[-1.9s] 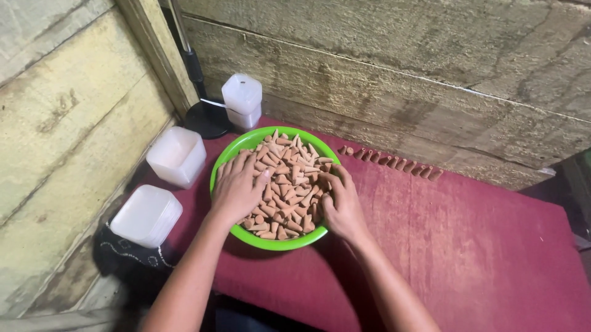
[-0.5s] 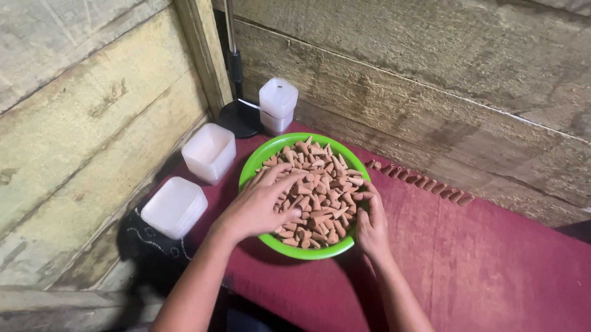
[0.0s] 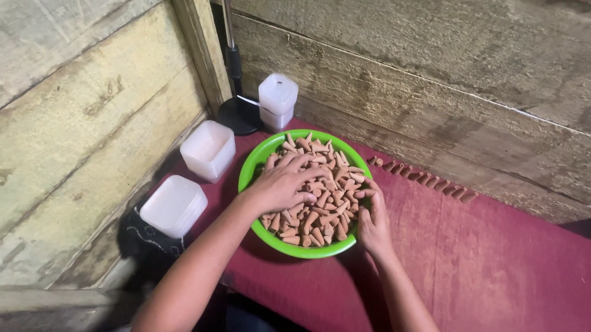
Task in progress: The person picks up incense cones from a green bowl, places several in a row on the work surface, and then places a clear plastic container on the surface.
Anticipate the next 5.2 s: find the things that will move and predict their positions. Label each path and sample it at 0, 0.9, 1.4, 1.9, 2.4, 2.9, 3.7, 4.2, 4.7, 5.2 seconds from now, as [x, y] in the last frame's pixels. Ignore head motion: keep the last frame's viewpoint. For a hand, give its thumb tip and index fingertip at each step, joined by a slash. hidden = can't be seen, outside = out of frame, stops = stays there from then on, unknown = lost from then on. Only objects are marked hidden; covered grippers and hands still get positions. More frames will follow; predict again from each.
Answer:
green bowl of incense cones: [306, 194] [309, 194] [319, 181] [315, 178] [315, 192] stops
clear plastic container: [208, 147] [208, 147] [208, 147] [208, 147] [208, 147] [212, 148] [299, 172] [407, 253] [410, 268] [413, 264]
left hand: [316, 201]/[326, 174] [255, 182]/[236, 158] [262, 172]/[255, 147] [243, 215]/[245, 197] [195, 174]/[162, 134] [209, 170]/[178, 125] [293, 226]/[258, 165] [387, 271]/[406, 259] [417, 241]/[439, 256] [409, 240]/[436, 244]
right hand: [364, 211]/[357, 200] [369, 207]/[386, 177] [375, 197]/[389, 166] [370, 193]/[383, 167] [250, 167]/[236, 154] [216, 157]/[220, 159] [307, 201]/[295, 199] [466, 284]/[476, 242] [450, 266]/[446, 251] [407, 293]/[418, 273]

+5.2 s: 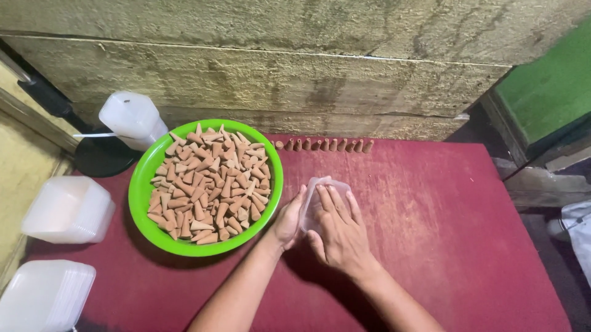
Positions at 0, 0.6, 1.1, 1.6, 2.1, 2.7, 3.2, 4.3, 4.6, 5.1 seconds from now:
clear plastic container: [323, 205] [325, 204] [331, 203] [333, 206] [332, 208] [333, 212] [332, 214] [330, 219] [332, 223] [326, 216]
left hand: [304, 186]/[330, 179] [303, 185]/[325, 169] [311, 188]/[329, 173] [313, 191]/[331, 174] [313, 194]/[331, 179] [309, 204]/[328, 182] [304, 208]/[329, 183] [310, 206]/[339, 193] [314, 211]/[341, 194] [301, 209]/[331, 188]
right hand: [309, 232]/[318, 211] [302, 252]/[306, 227] [333, 234]/[329, 219] [320, 243]/[332, 215] [320, 245]/[321, 227] [320, 255]/[322, 220] [323, 250]/[321, 234] [338, 243]/[339, 211] [324, 264]/[325, 224] [331, 260]/[327, 259]

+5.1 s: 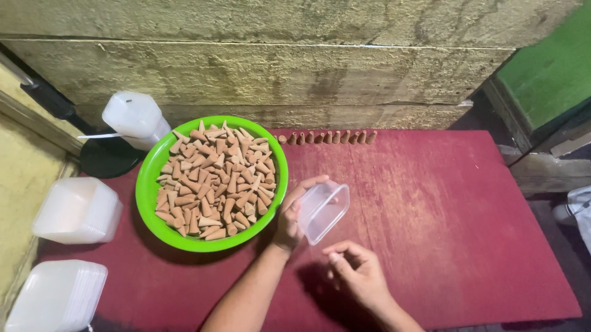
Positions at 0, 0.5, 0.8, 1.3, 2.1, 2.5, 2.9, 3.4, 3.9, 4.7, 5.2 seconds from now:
clear plastic container: [324, 211] [324, 211] [317, 208] [321, 211] [331, 211] [332, 205] [336, 210] [335, 210] [333, 220] [332, 211] [329, 210]
left hand: [297, 205]/[328, 182] [303, 196]/[320, 168] [287, 193]/[321, 176] [289, 200]/[319, 180] [302, 183]/[348, 180] [300, 183]/[339, 174] [303, 186]/[342, 181] [304, 186]/[343, 181] [306, 194]/[347, 188] [314, 195]/[336, 177] [310, 194]/[334, 178]
right hand: [331, 255]/[327, 255] [345, 217]/[340, 204] [349, 232]/[343, 206] [305, 263]/[302, 229] [357, 197]/[347, 181] [330, 236]/[335, 213] [309, 240]/[320, 230] [313, 245]/[313, 216] [333, 236]/[335, 224] [323, 245]/[326, 225] [311, 259]/[313, 236]

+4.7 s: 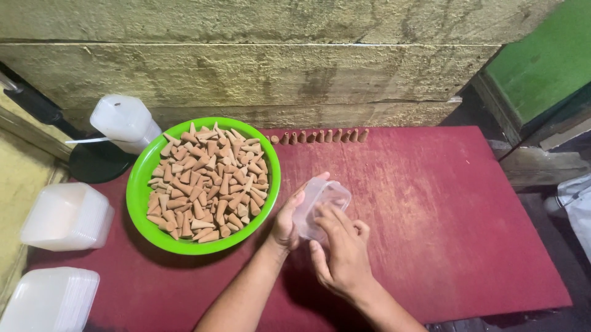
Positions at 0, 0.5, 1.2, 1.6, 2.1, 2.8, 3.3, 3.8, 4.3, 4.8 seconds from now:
clear plastic container: [321, 208] [319, 207] [318, 206] [321, 208] [320, 210] [319, 209] [314, 209] [314, 211] [333, 225] [331, 238]
left hand: [304, 193]/[325, 175] [300, 192]/[323, 176] [298, 187]/[324, 175] [301, 191]/[329, 179] [300, 189]/[326, 176] [304, 190]/[327, 178] [295, 190]/[324, 176] [294, 201]/[315, 180] [328, 227]/[342, 189] [302, 213]/[324, 196]
right hand: [313, 243]/[315, 222] [301, 257]/[304, 234] [294, 254]/[298, 223] [307, 233]/[312, 211] [311, 249]/[308, 230] [310, 252]/[306, 250] [335, 244]/[339, 235] [300, 264]/[294, 224] [343, 237]/[364, 191] [336, 259]/[341, 224]

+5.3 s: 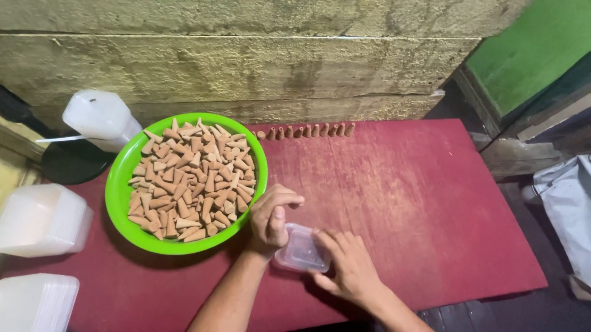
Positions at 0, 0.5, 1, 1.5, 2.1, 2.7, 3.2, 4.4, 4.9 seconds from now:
clear plastic container: [303, 249] [469, 211] [464, 210] [441, 213] [445, 201] [447, 190] [418, 196] [319, 182] [311, 191]
left hand: [280, 209]/[301, 204] [203, 247]/[226, 243] [230, 227]/[237, 225] [240, 217]/[244, 213] [242, 205]/[249, 208] [246, 206]/[244, 235] [246, 209]/[257, 233] [304, 192]/[290, 162] [288, 189]/[298, 166]
right hand: [311, 272]/[316, 233] [458, 236]/[507, 205] [454, 234]/[502, 203] [436, 239]/[473, 205] [440, 222]/[474, 190] [457, 208]/[488, 179] [433, 204]/[446, 175] [352, 206]/[350, 212] [330, 214]/[323, 211]

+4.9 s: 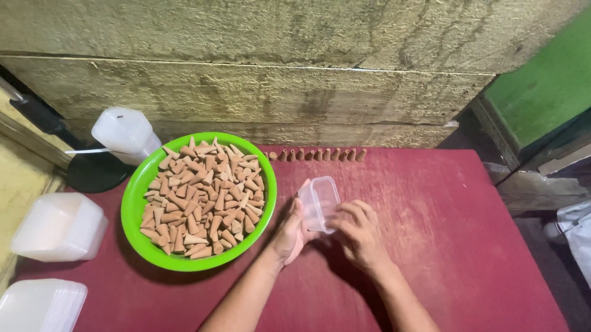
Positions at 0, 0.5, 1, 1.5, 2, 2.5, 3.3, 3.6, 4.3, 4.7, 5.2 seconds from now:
clear plastic container: [319, 205] [332, 220] [326, 216] [318, 217] [313, 212] [317, 212] [316, 211] [317, 215] [315, 217] [314, 218] [309, 216]
left hand: [298, 201]/[308, 180] [325, 213]/[331, 188] [305, 199]/[324, 186] [300, 198]/[324, 185] [293, 191]/[324, 183] [294, 191]/[324, 181] [292, 192]/[324, 184] [295, 194]/[324, 184] [286, 200]/[318, 186] [289, 213]/[303, 193] [271, 202]/[310, 185]
right hand: [337, 229]/[330, 225] [333, 245]/[326, 200] [328, 254]/[317, 235] [344, 247]/[335, 207] [319, 262]/[310, 231] [319, 260]/[303, 227] [314, 263]/[301, 224] [309, 261]/[298, 227] [311, 266]/[313, 218] [300, 274]/[295, 230] [331, 270]/[323, 269]

